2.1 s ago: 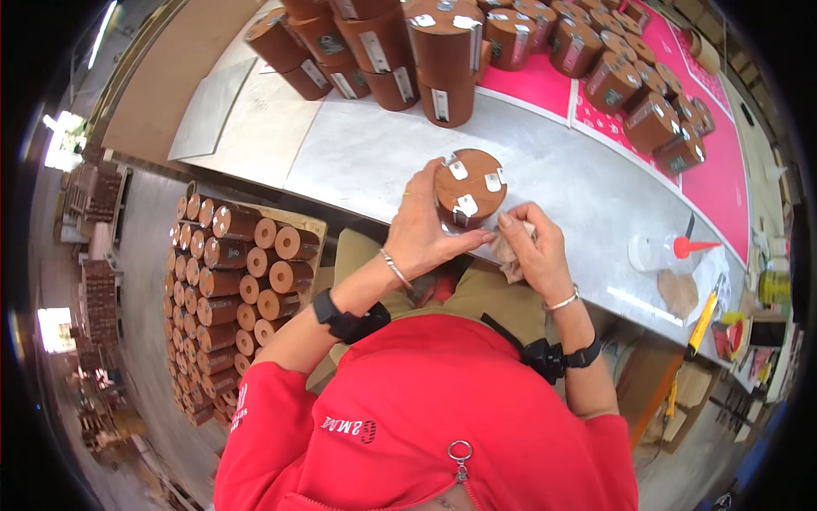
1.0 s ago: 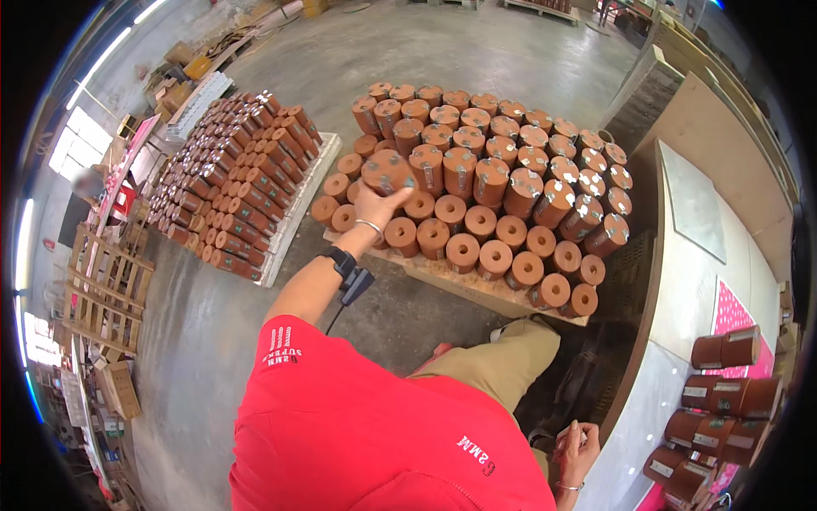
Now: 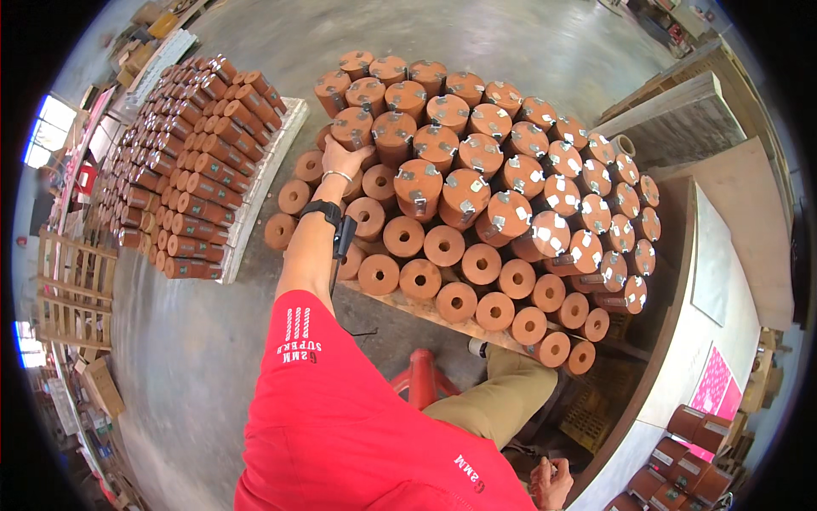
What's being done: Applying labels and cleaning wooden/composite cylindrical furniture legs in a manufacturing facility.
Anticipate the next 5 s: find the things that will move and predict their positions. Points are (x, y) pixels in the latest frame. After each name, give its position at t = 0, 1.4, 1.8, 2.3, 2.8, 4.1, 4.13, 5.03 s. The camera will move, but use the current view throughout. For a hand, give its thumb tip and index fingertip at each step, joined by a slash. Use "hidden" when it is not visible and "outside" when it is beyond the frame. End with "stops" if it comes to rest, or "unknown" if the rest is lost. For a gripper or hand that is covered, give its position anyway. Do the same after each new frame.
beige wiping rag: (536, 480) outside outside outside outside outside outside outside
left hand: (372, 148)/(332, 134) (512, 508)/(527, 499) outside/(656, 499) outside/(659, 502) outside outside outside outside
right hand: (543, 460)/(545, 466) outside outside outside outside outside outside outside

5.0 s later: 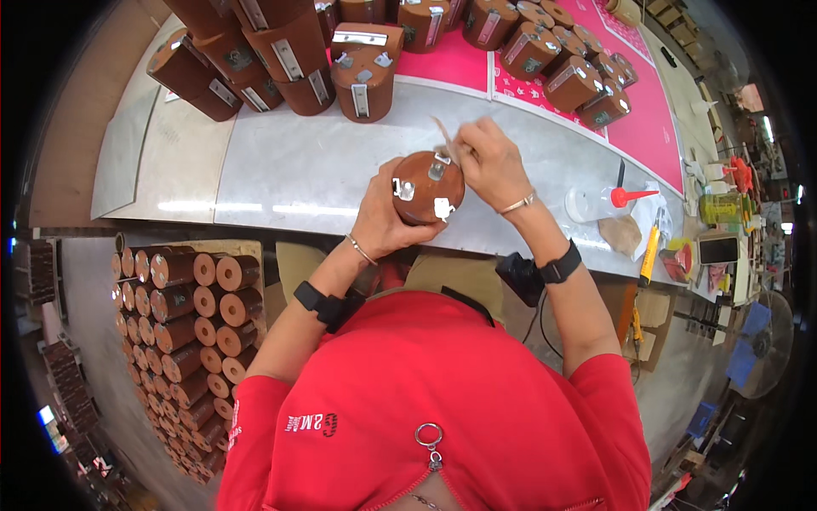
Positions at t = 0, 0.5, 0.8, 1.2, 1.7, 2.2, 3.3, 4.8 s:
brown cylindrical leg with metal brackets: (426, 188) (426, 180) (408, 190) (435, 181) (414, 203) (418, 190) (455, 175) (428, 192)
beige wiping rag: (449, 144) (485, 169) (418, 190) (422, 176) (426, 159) (430, 148) hidden hidden
left hand: (440, 226)/(410, 158) (427, 215)/(399, 153) (420, 230)/(379, 168) (427, 232)/(392, 178) (427, 241)/(389, 185) (415, 226)/(392, 169) (429, 232)/(404, 177) (424, 221)/(409, 165)
right hand: (460, 158)/(462, 157) (488, 175)/(490, 166) (425, 190)/(429, 181) (409, 191)/(404, 184) (427, 175)/(433, 172) (420, 161)/(432, 160) (428, 172)/(433, 169) (443, 159)/(447, 159)

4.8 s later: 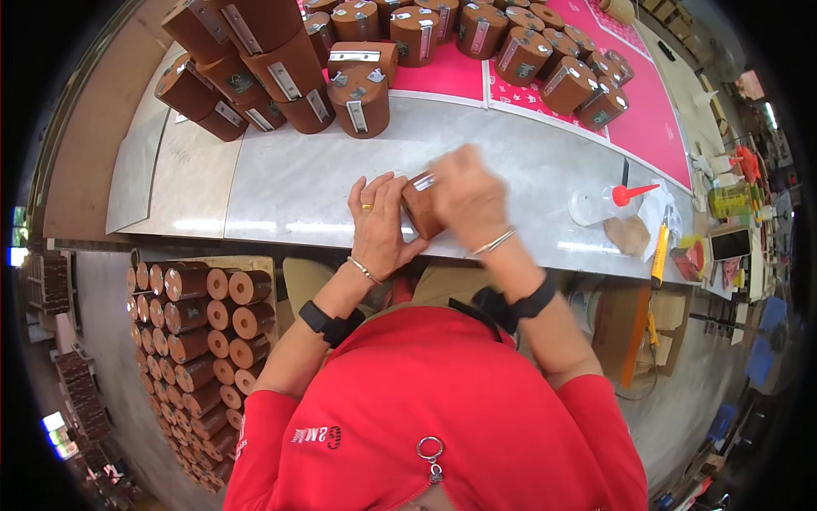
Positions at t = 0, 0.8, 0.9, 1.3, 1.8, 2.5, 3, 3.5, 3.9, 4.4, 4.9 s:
brown cylindrical leg with metal brackets: (426, 202) (440, 227) (448, 222) (434, 190) (433, 204) (458, 193) (441, 208) (460, 200) (463, 197) (260, 334) (259, 489)
beige wiping rag: hidden (448, 182) (503, 204) (458, 185) (411, 173) (490, 175) (499, 177) (507, 180) hidden hidden hidden
left hand: (427, 232)/(408, 177) (441, 250)/(414, 198) (442, 257)/(416, 190) (447, 231)/(418, 161) (466, 232)/(437, 171) (469, 231)/(440, 168) (463, 231)/(437, 175) (469, 233)/(440, 169) (463, 238)/(439, 177) (296, 348)/(249, 345) (252, 481)/(262, 489)
right hand: (439, 169)/(443, 169) (449, 180)/(460, 178) (492, 176)/(505, 175) (465, 175)/(475, 175) (414, 173)/(431, 172) (494, 144)/(509, 151) (436, 166)/(443, 157) (510, 152)/(525, 159) (505, 188)/(516, 198) (452, 188)/(471, 193) (461, 176)/(480, 168)

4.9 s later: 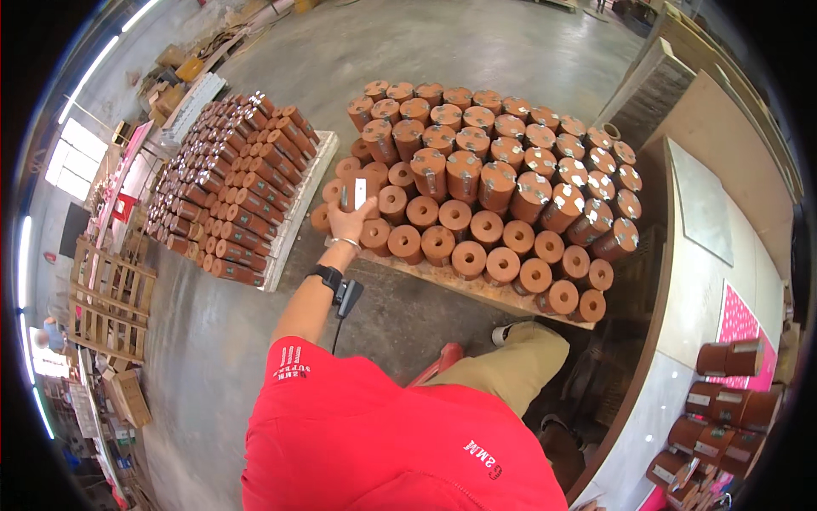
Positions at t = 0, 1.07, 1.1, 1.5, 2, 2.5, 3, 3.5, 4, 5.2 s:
brown cylindrical leg with metal brackets: (356, 195) (353, 134) (353, 135) hidden hidden hidden hidden hidden hidden hidden
brown cylindrical leg with metal brackets: (671, 471) (671, 471) (671, 471) (671, 471) (671, 471) (671, 471) (671, 471) (671, 471) (671, 469) (614, 507)
beige wiping rag: hidden hidden hidden (563, 489) (582, 468) outside outside outside outside outside
left hand: (375, 198)/(352, 195) (360, 122)/(340, 124) (357, 122)/(338, 126) (355, 143)/(349, 137) (568, 462)/(589, 454) outside outside (647, 473)/(671, 441) (651, 474)/(679, 437) (582, 509)/(624, 490)
right hand: (588, 501)/(583, 510) (584, 502)/outside (584, 501)/outside (575, 488)/(568, 504) (596, 468)/(596, 471) outside outside outside outside outside

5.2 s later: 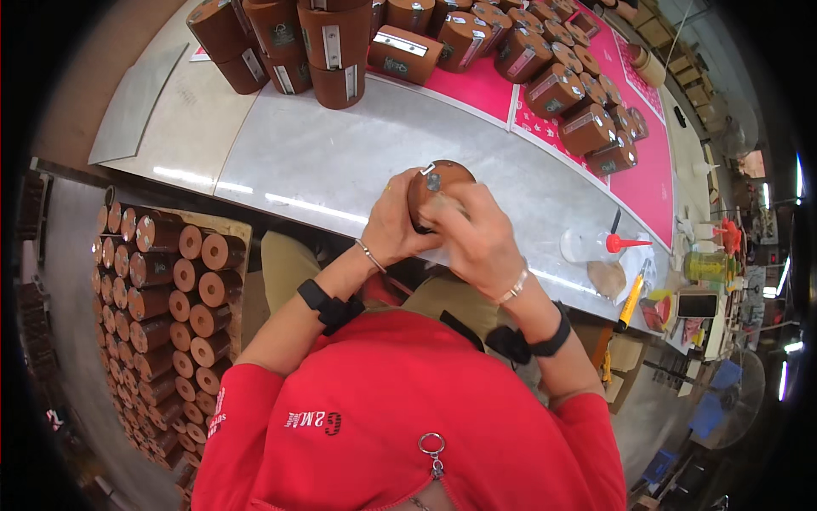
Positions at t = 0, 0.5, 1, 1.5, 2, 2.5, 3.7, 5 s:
brown cylindrical leg with metal brackets: (438, 193) (430, 203) (440, 198) (433, 202) (430, 200) (442, 196) (437, 197) (466, 199)
beige wiping rag: (442, 207) (441, 195) (439, 183) (438, 171) (441, 176) (493, 267) (463, 187) hidden
left hand: (447, 233)/(421, 169) (446, 234)/(426, 173) (447, 235)/(425, 172) (447, 233)/(422, 171) (446, 233)/(422, 170) (448, 233)/(421, 167) (433, 237)/(405, 177) (435, 245)/(416, 186)
right hand: (452, 212)/(438, 198) (441, 182)/(435, 169) (462, 191)/(455, 181) (448, 184)/(437, 172) (450, 188)/(449, 179) (497, 255)/(495, 244) (452, 204)/(445, 192) (444, 199)/(442, 186)

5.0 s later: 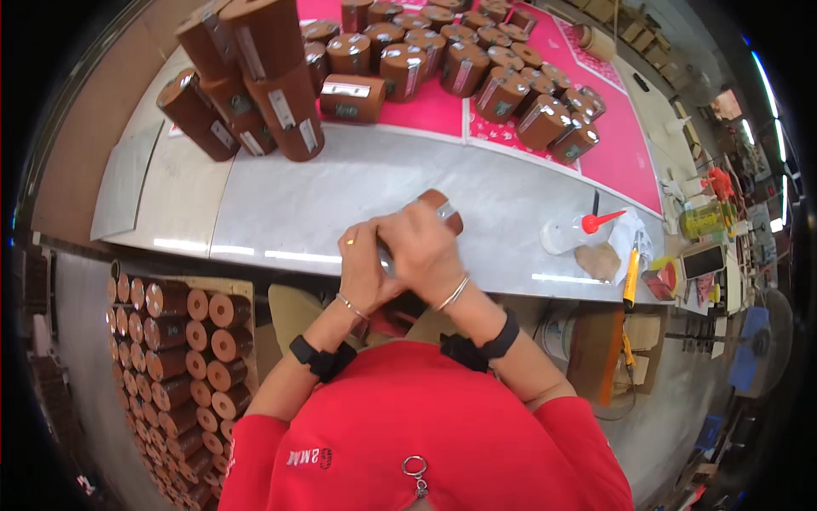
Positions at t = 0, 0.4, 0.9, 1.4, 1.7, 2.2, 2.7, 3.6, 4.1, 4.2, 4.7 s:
brown cylindrical leg with metal brackets: (431, 218) (422, 236) (418, 235) (438, 225) (431, 240) (421, 247) (429, 216) (427, 227) stops
beige wiping rag: hidden hidden hidden hidden (470, 207) (488, 217) (467, 210) (423, 198) (429, 203) (439, 196) (462, 262)
left hand: (416, 268)/(385, 218) (418, 277)/(392, 226) (420, 272)/(394, 220) (420, 272)/(407, 219) (419, 281)/(402, 224) (417, 278)/(397, 218) (439, 254)/(415, 190) (447, 255)/(419, 196) (446, 260)/(420, 199) (447, 258)/(419, 196) (435, 261)/(409, 197)
right hand: (410, 223)/(404, 211) (436, 205)/(439, 199) (426, 214)/(429, 205) (402, 241)/(396, 233) (474, 207)/(475, 202) (484, 203)/(481, 200) (410, 241)/(400, 232) (426, 204)/(422, 196) (435, 185)/(437, 179) (450, 175)/(451, 170) (483, 270)/(484, 263)

